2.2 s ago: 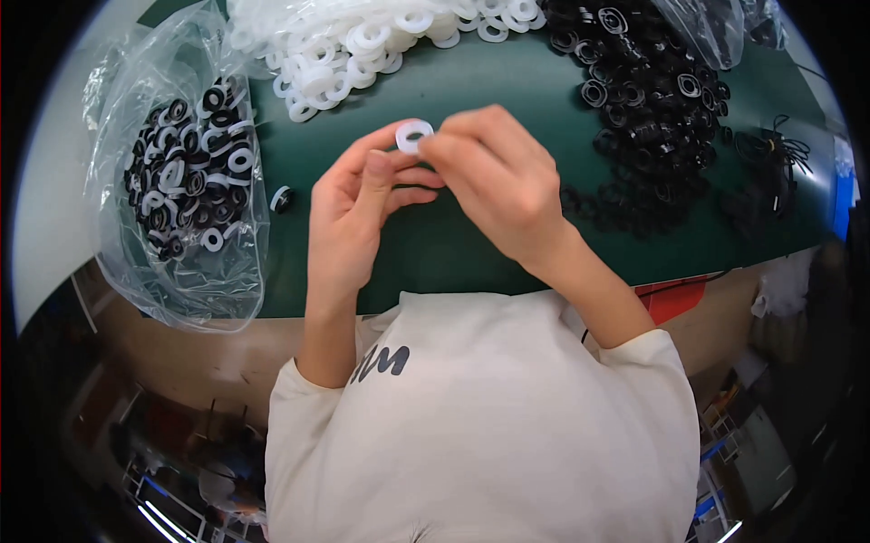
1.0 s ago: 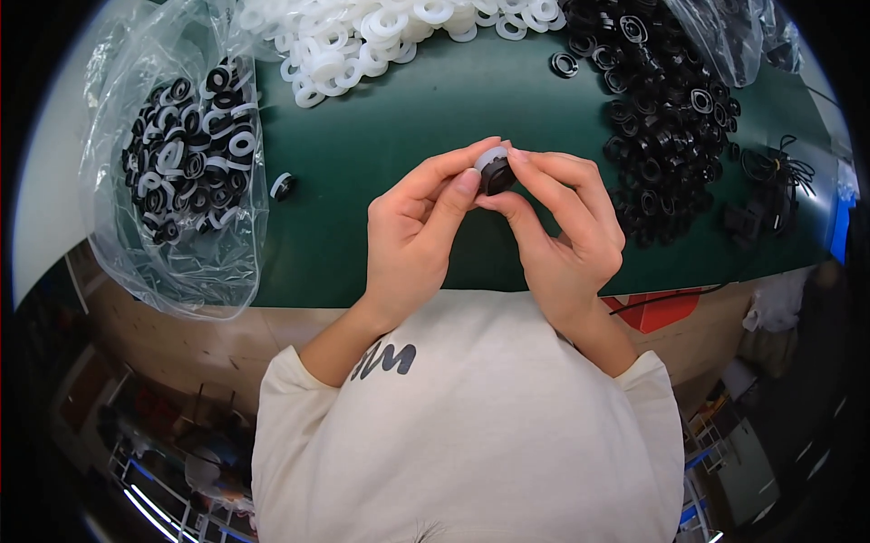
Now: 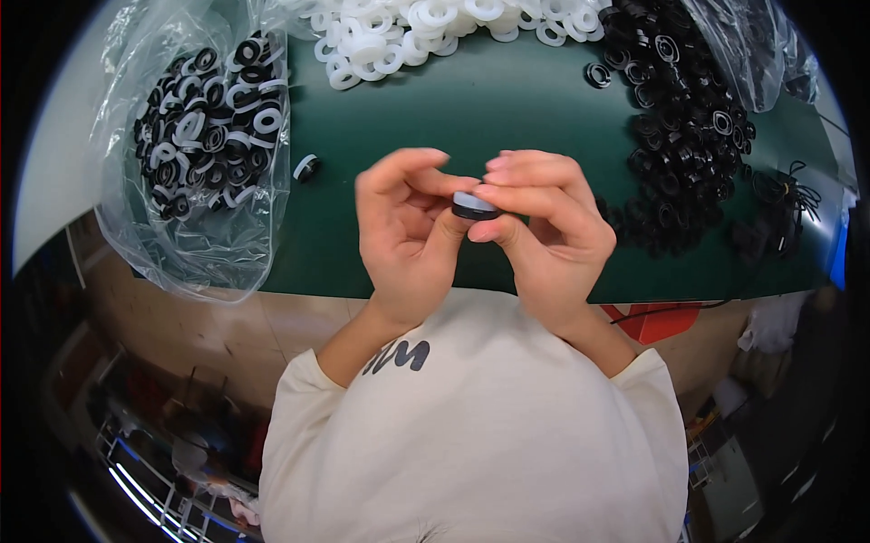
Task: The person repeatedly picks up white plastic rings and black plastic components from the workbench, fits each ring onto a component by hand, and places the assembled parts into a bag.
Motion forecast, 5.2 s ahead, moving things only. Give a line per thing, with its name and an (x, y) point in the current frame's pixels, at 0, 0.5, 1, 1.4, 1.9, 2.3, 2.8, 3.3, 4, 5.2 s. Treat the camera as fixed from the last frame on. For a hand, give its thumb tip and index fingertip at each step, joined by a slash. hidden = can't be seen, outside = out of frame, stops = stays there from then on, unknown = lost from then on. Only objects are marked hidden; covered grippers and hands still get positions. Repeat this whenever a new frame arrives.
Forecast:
white plastic ring: hidden (429, 57) (526, 153) (495, 192) (477, 142) (528, 146) (529, 147) (546, 154) (495, 181) hidden
black round plastic component: (597, 75) (597, 75) (597, 75) (597, 75) (593, 107) (549, 162) (550, 174) (552, 169) (496, 192) hidden
white plastic ring: hidden hidden (495, 71) (495, 71) (495, 71) (495, 71) (495, 71) (495, 71) (495, 71) (493, 139)
left hand: (460, 195)/(446, 171) (251, 124)/(223, 94) (504, 154)/(505, 122) (490, 189)/(514, 161) (470, 141)/(475, 123) (520, 156)/(511, 134) (516, 158)/(510, 136) (516, 172)/(529, 146) (476, 190)/(470, 167) (493, 148)/(495, 125)
right hand: (467, 217)/(474, 189) (441, 75)/(446, 64) (546, 148)/(531, 147) (526, 169)/(522, 169) (602, 110)/(601, 86) (553, 171)/(556, 149) (554, 178)/(562, 160) (563, 172)/(573, 157) (507, 185)/(513, 164) (570, 169)/(573, 143)

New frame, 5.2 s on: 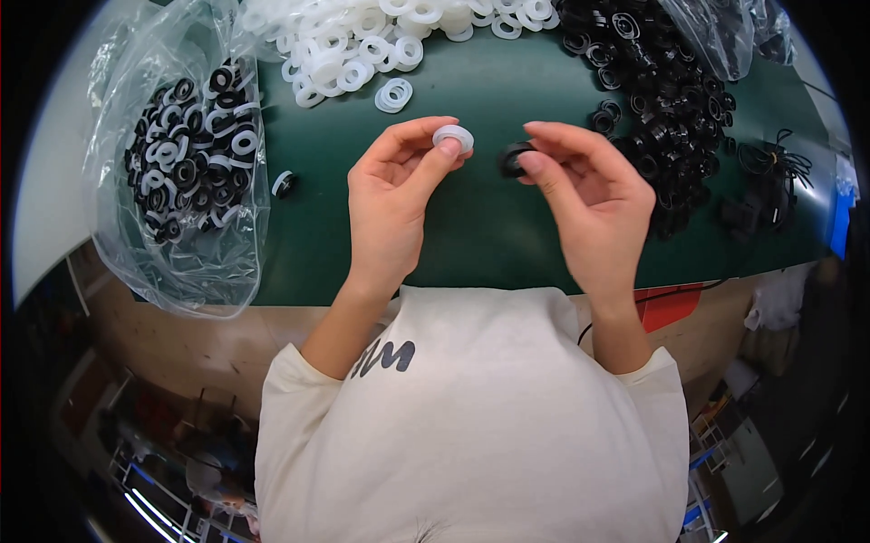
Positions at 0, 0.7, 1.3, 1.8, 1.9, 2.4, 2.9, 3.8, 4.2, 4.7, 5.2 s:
white plastic ring: (453, 138) (493, 151) (485, 170) hidden hidden hidden hidden hidden hidden hidden hidden
black round plastic component: (518, 160) (502, 167) (488, 181) hidden hidden hidden hidden hidden hidden hidden hidden
white plastic ring: (397, 91) (397, 91) (397, 91) (397, 91) (402, 94) (458, 153) (491, 147) (491, 150) (491, 155) (488, 163) hidden
black round plastic component: (606, 115) (606, 115) (606, 115) (606, 115) (606, 115) (607, 116) (473, 160) (503, 164) (504, 164) (493, 172) (235, 157)
left hand: (452, 147)/(454, 124) (474, 178)/(485, 133) (483, 187)/(475, 147) (152, 173)/(138, 165) (173, 151)/(151, 140) (453, 151)/(457, 132) (475, 162)/(483, 131) (474, 168)/(488, 134) (481, 182)/(485, 138) (492, 189)/(480, 149) (243, 163)/(223, 155)
right hand: (530, 158)/(530, 131) (521, 160)/(529, 150) (498, 177)/(504, 153) (413, 117)/(415, 103) (414, 114)/(416, 102) (606, 137)/(614, 114) (495, 185)/(498, 167) (519, 158)/(521, 153) (515, 161)/(522, 157) (505, 175)/(519, 170) (415, 134)/(415, 117)

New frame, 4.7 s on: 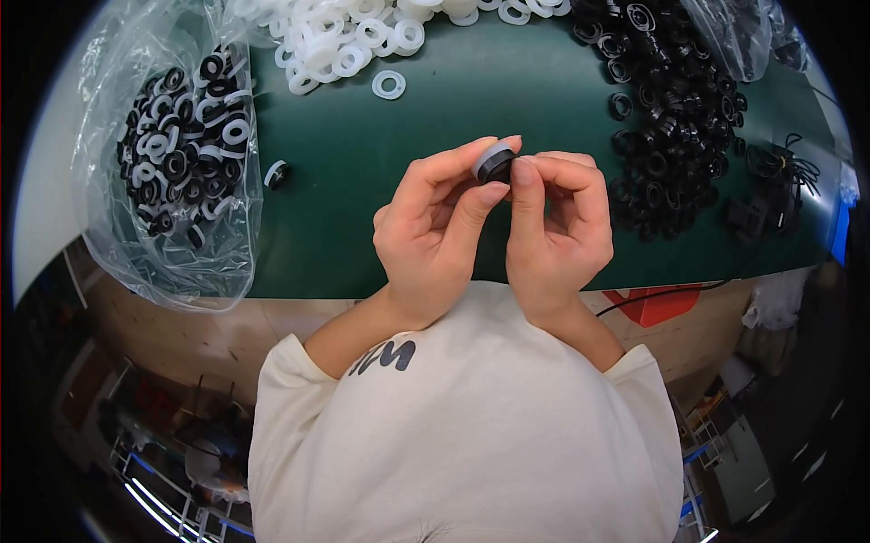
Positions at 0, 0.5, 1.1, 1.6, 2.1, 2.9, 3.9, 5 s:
black round plastic component: (499, 168) (223, 149) hidden hidden hidden hidden hidden hidden
white plastic ring: (389, 84) (389, 84) (455, 158) (463, 145) (472, 123) (500, 132) (496, 157) (488, 175)
black round plastic component: (620, 105) (620, 105) (621, 104) (536, 134) (508, 149) (511, 145) (497, 172) (500, 188)
left hand: (495, 183)/(484, 140) (233, 154)/(212, 146) (460, 166)/(462, 152) (466, 146)/(465, 128) (465, 134)/(463, 114) (481, 159)/(474, 136) (481, 169)/(478, 141) (507, 212)/(494, 155)
right hand: (509, 168)/(525, 164) (415, 122)/(415, 104) (613, 114)/(627, 90) (543, 152)/(541, 110) (519, 149)/(517, 126) (514, 151)/(523, 131) (511, 173)/(509, 147) (525, 163)/(517, 154)

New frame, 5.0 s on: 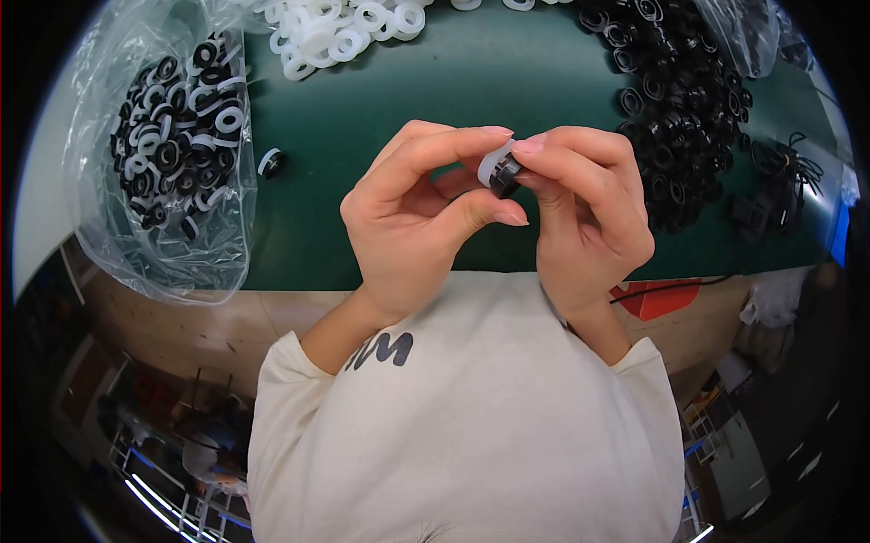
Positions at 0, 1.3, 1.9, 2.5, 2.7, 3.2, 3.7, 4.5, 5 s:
white plastic ring: (493, 163) (466, 157) hidden hidden hidden hidden hidden hidden hidden
black round plastic component: (506, 176) (468, 168) hidden hidden hidden hidden hidden hidden hidden
white plastic ring: hidden hidden (444, 71) (495, 146) (491, 138) (461, 130) (501, 139) (503, 157) (494, 155)
black round plastic component: (629, 100) (629, 100) (629, 100) (595, 102) (571, 111) (501, 142) (509, 156) (507, 173) (498, 168)
left hand: (512, 201)/(499, 141) (448, 167)/(432, 128) (401, 125)/(390, 73) (476, 134)/(483, 119) (486, 154)/(482, 118) (480, 153)/(468, 112) (477, 155)/(497, 119) (474, 165)/(499, 143) (489, 186)/(485, 141)
right hand: (532, 152)/(524, 141) (482, 162)/(480, 142) (470, 71)/(463, 65) (604, 123)/(593, 96) (532, 158)/(505, 117) (516, 167)/(534, 97) (526, 154)/(532, 135) (528, 161)/(530, 157) (514, 166)/(517, 149)

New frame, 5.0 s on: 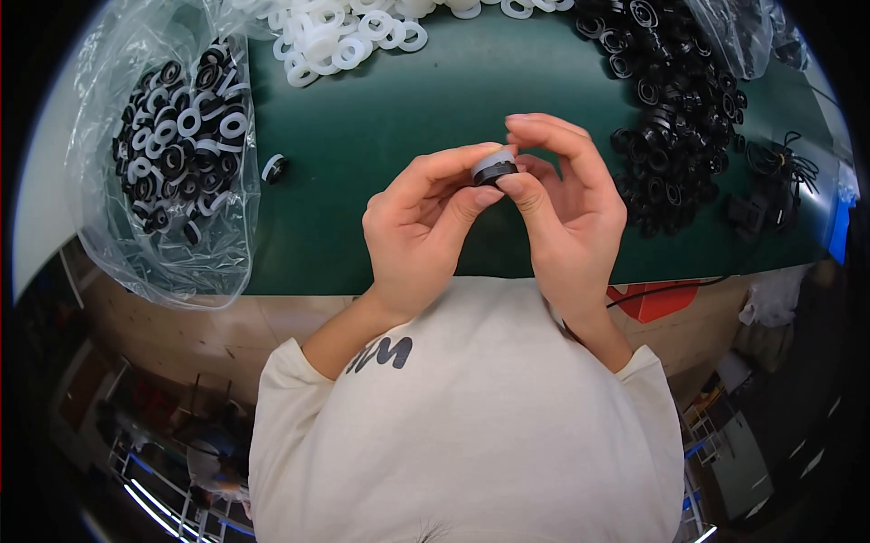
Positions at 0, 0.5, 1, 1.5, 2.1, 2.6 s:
black round plastic component: (496, 174) (216, 145) hidden hidden hidden hidden
white plastic ring: hidden hidden (403, 45) (452, 123) (427, 124) (473, 132)
white plastic ring: hidden hidden hidden hidden (550, 126) (547, 31)
left hand: (487, 192)/(483, 147) (230, 149)/(218, 132) (401, 107)/(385, 74) (441, 122)/(456, 103) (417, 121)/(428, 103) (465, 132)/(472, 117)
right hand: (512, 171)/(514, 155) (438, 80)/(445, 49) (422, 57)/(426, 44) (492, 186)/(506, 153) (546, 86)/(574, 76) (563, 97)/(580, 85)

